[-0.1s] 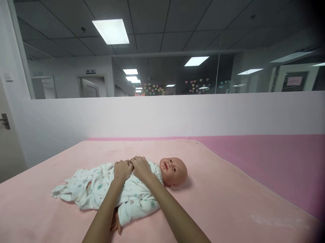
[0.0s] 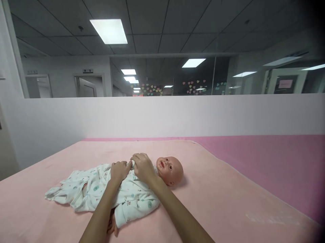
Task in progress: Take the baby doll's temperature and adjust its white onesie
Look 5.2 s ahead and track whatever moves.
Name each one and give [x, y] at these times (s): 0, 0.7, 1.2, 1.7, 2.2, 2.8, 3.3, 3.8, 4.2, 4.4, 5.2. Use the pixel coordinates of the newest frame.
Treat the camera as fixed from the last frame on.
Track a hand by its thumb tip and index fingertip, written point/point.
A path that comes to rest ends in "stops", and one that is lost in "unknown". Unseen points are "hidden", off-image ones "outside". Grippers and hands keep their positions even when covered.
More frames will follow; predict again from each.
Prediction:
right hand: [136, 164]/[130, 162] [174, 152]/[168, 154] [174, 156]/[171, 152] [174, 157]/[171, 152] [174, 157]/[170, 156] [174, 157]/[170, 159] [174, 157]/[171, 157] [174, 157]/[171, 159] stops

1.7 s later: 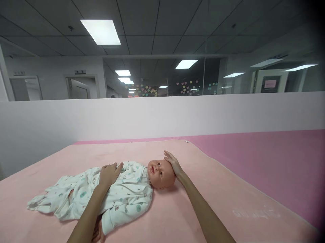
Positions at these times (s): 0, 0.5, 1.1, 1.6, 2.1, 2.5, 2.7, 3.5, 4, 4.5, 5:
right hand: [165, 157]/[162, 152] [164, 157]/[161, 157] [164, 157]/[161, 159] [165, 157]/[162, 157] [165, 157]/[162, 159] [165, 156]/[162, 158] [165, 156]/[161, 159] [165, 156]/[161, 160] [165, 156]/[161, 159] stops

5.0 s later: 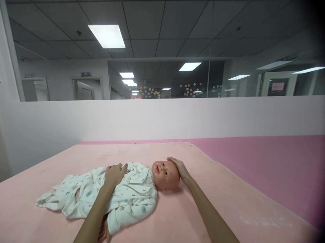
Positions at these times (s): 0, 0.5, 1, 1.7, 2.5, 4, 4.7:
left hand: [123, 169]/[126, 166] [123, 169]/[126, 166] [122, 170]/[126, 166] [122, 170]/[126, 166] [124, 169]/[126, 167] [129, 165]/[131, 168] [129, 166]/[132, 167]
right hand: [170, 157]/[167, 159] [170, 158]/[166, 160] [172, 156]/[168, 159] [171, 157]/[167, 160] [170, 157]/[165, 161] [126, 177]/[125, 181] [136, 170]/[133, 171]

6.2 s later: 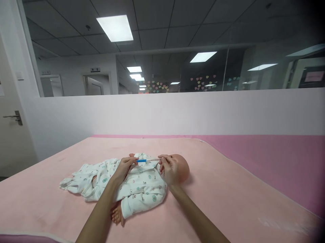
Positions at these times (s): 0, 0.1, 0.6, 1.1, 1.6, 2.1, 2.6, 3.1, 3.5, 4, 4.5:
thermometer with blue cap: [149, 160] [148, 164] [148, 160] [204, 207] stops
left hand: [136, 158]/[138, 163] [138, 161]/[139, 165] [132, 154]/[141, 160] [151, 157]/[147, 165] [154, 168]/[155, 167] [151, 164]/[152, 162] [150, 165]/[153, 165] [153, 166]/[155, 167] [152, 166]/[154, 165] [153, 165]/[154, 166] [152, 173]/[154, 167]
right hand: [162, 157]/[158, 158] [158, 161]/[154, 161] [162, 166]/[156, 162] [217, 219]/[210, 215] [156, 173]/[151, 171] [156, 173]/[151, 171] [155, 170]/[150, 169] [155, 170]/[150, 169] [155, 170]/[150, 169] [154, 169]/[149, 168] [155, 169]/[150, 170]

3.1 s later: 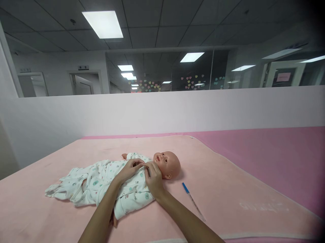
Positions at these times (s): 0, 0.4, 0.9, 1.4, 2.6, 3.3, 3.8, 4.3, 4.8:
left hand: [145, 164]/[148, 165] [145, 164]/[147, 163] [145, 164]/[147, 164] [144, 171]/[146, 165] [143, 167]/[143, 167] [145, 169]/[144, 164] [142, 169]/[145, 163] [132, 168]/[134, 164] [132, 168]/[133, 162]
right hand: [148, 168]/[142, 167] [147, 168]/[142, 167] [146, 167]/[141, 166] [147, 167]/[142, 168] [148, 167]/[143, 167] [148, 167]/[143, 166] [148, 169]/[142, 167] [144, 171]/[138, 168] [133, 172]/[132, 173]

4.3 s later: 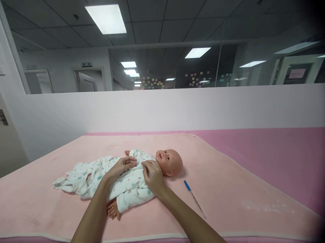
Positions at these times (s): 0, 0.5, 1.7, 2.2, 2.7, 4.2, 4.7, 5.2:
left hand: [135, 165]/[137, 161] [135, 165]/[136, 159] [134, 170]/[137, 158] [134, 171]/[137, 155] [134, 170]/[138, 155] [131, 160]/[133, 155] [126, 163]/[125, 171] [120, 174]/[125, 170]
right hand: [147, 168]/[141, 165] [136, 169]/[136, 170] [140, 166]/[137, 167] [140, 166]/[137, 168] [139, 166]/[135, 166] [137, 168]/[135, 167] [135, 170]/[133, 168] [123, 175]/[123, 173]

